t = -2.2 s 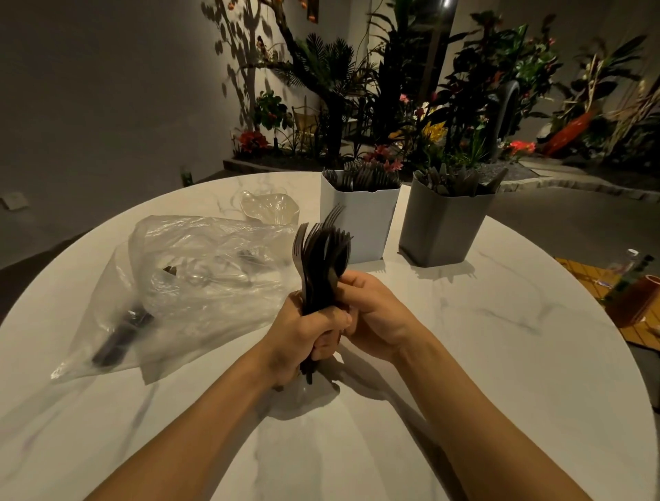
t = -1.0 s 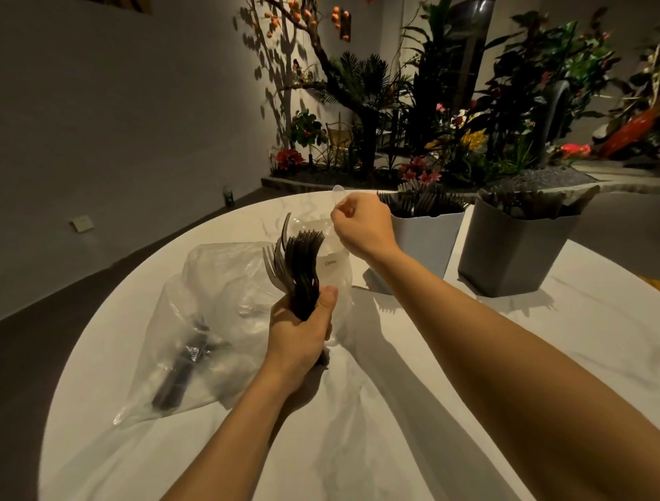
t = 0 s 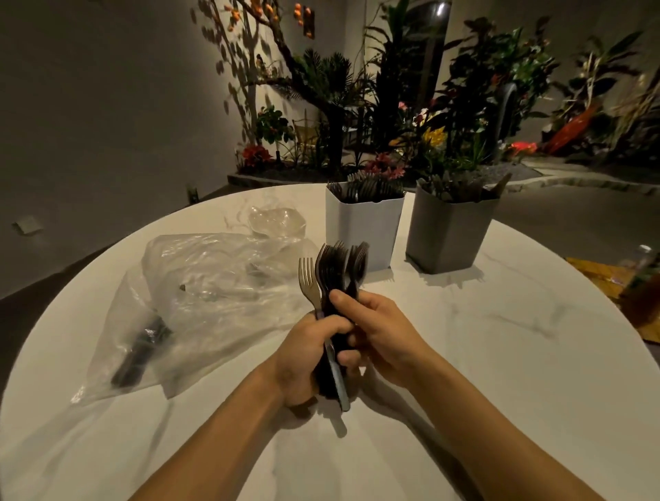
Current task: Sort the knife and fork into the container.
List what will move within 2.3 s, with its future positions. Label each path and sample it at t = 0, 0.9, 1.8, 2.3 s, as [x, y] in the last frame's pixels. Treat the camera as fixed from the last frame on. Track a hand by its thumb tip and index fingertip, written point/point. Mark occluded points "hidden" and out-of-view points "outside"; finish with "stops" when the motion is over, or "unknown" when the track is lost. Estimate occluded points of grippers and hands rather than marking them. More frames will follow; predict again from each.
bundle of dark forks: [333, 310] [343, 305] [349, 309] [343, 311]
left hand: [357, 324]/[368, 326] [345, 312]/[361, 304] [351, 324]/[365, 312] [345, 322]/[364, 308]
right hand: [332, 293]/[322, 308] [367, 296]/[344, 295] [355, 302]/[342, 297] [360, 291]/[345, 295]

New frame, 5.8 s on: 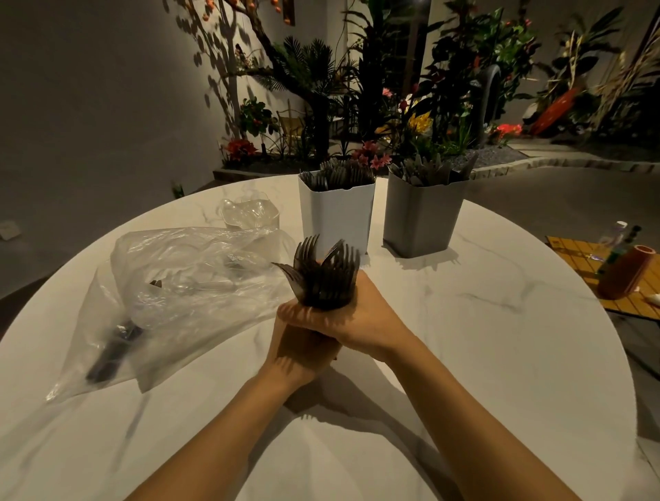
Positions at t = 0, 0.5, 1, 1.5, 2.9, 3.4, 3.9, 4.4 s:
bundle of dark forks: [325, 289] [330, 268] [366, 148] [379, 129] [363, 130] [344, 149] [354, 152] [359, 155]
right hand: [283, 302]/[293, 278] [290, 282]/[294, 264] [330, 166]/[338, 156] [360, 128]/[375, 129] [346, 125]/[355, 133] [322, 161]/[340, 161] [324, 178]/[331, 168] [332, 209]/[335, 181]

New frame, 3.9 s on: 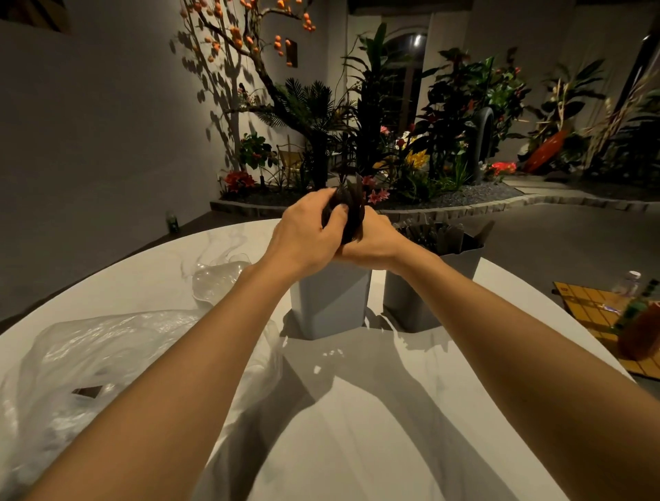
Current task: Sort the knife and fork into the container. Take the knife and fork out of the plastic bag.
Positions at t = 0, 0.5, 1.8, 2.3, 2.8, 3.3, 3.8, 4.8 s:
bundle of dark forks: [349, 215] [355, 218] [331, 230] hidden hidden hidden hidden hidden
clear plastic bag: [108, 374] [108, 374] [108, 374] [108, 374] [160, 393] [169, 416] [146, 405] [142, 398]
left hand: [344, 205]/[343, 190] [355, 204]/[350, 167] [334, 238]/[318, 229] [304, 235]/[296, 216] [148, 375]/[185, 367] [87, 455]/[113, 420] [56, 461]/[88, 403] [65, 451]/[79, 383]
right hand: [312, 247]/[322, 230] [322, 281]/[327, 242] [334, 194]/[342, 200] [332, 210]/[336, 206] [206, 359]/[181, 354] [196, 430]/[205, 406] [139, 419]/[131, 387] [59, 477]/[133, 418]

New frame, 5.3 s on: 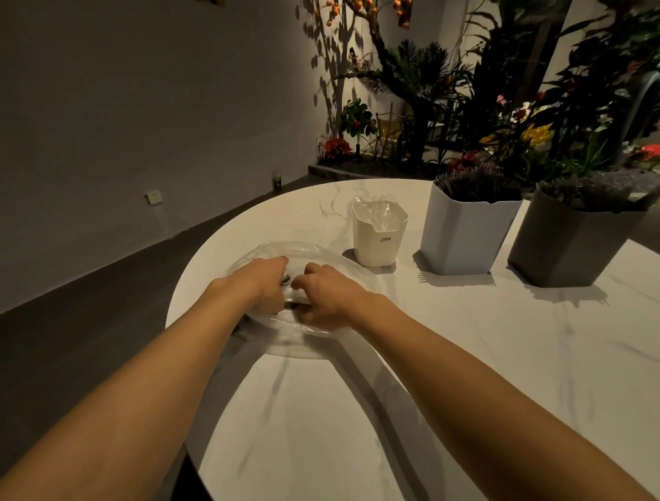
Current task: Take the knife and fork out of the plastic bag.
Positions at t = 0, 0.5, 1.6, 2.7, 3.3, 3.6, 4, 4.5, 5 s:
clear plastic bag: [294, 295] [295, 299] [291, 299] [299, 307] [302, 314] [309, 317] [310, 318] [311, 323] [309, 326]
left hand: [275, 301]/[283, 260] [278, 301]/[286, 261] [278, 308]/[285, 260] [296, 268]/[303, 279] [324, 235]/[325, 251] [341, 224]/[347, 239] [340, 228]/[345, 256] [315, 203]/[309, 211] [286, 287]/[288, 289]
right hand: [295, 309]/[295, 292] [301, 301]/[305, 287] [301, 303]/[289, 268] [307, 287]/[307, 277] [322, 277]/[313, 268] [294, 296]/[310, 277] [329, 284]/[319, 273] [328, 304]/[324, 288] [309, 317]/[321, 288]

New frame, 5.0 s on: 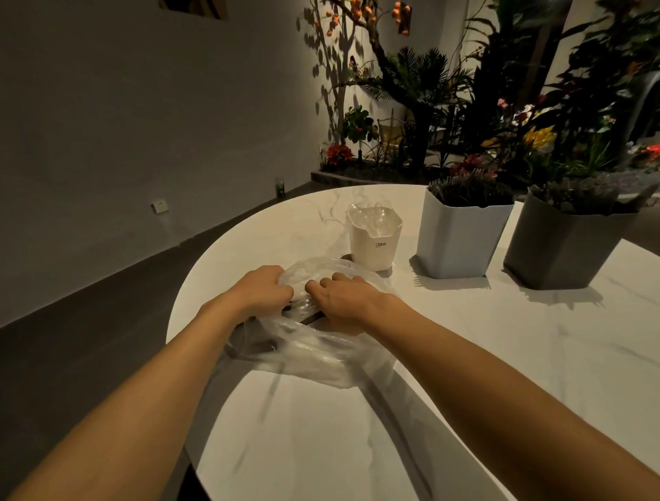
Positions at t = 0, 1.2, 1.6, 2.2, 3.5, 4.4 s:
clear plastic bag: [307, 331] [306, 328] [302, 322] [313, 329] [315, 302] [322, 303]
small bunch of knives and fork: [263, 329] [269, 328] [287, 316] [313, 299] [358, 288] [427, 291]
left hand: [283, 292]/[285, 294] [294, 298]/[300, 295] [291, 286]/[294, 293] [304, 270]/[294, 281] [381, 353]/[380, 331] [321, 309]/[325, 310]
right hand: [306, 321]/[318, 293] [312, 322]/[313, 297] [315, 295]/[314, 286] [345, 286]/[340, 292] [387, 299]/[380, 305] [434, 332]/[431, 340]

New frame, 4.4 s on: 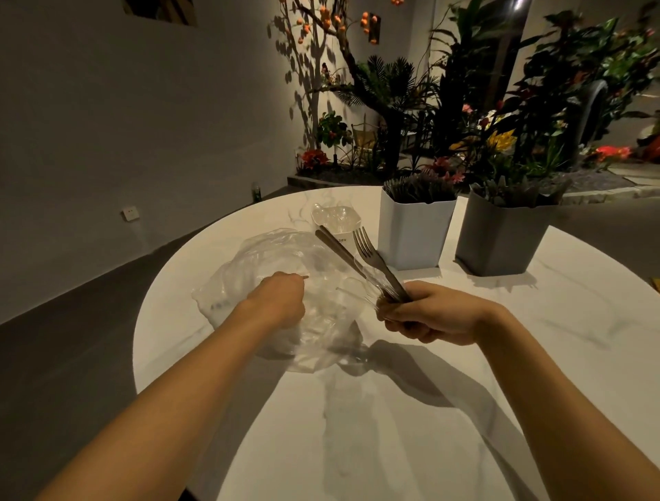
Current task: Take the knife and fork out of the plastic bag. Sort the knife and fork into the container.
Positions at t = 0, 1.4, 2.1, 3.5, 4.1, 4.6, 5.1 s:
clear plastic bag: [284, 294] [289, 304] [285, 303] [269, 297] stops
small bunch of knives and fork: [373, 277] [373, 271] [376, 267] [405, 235] [388, 241] [376, 244] [369, 262]
single dark fork: hidden hidden [309, 282] [375, 265] [366, 253] [361, 257] [350, 267]
left hand: [284, 301]/[289, 301] [293, 317]/[308, 285] [307, 275]/[299, 282] [446, 238]/[392, 233] [391, 252]/[404, 254] [404, 257]/[406, 264] [381, 257]/[391, 259]
right hand: [381, 313]/[381, 322] [370, 310]/[367, 319] [370, 306]/[366, 314] [384, 266]/[384, 280] [378, 281]/[391, 251] [372, 282]/[389, 254] [395, 281]/[383, 277]

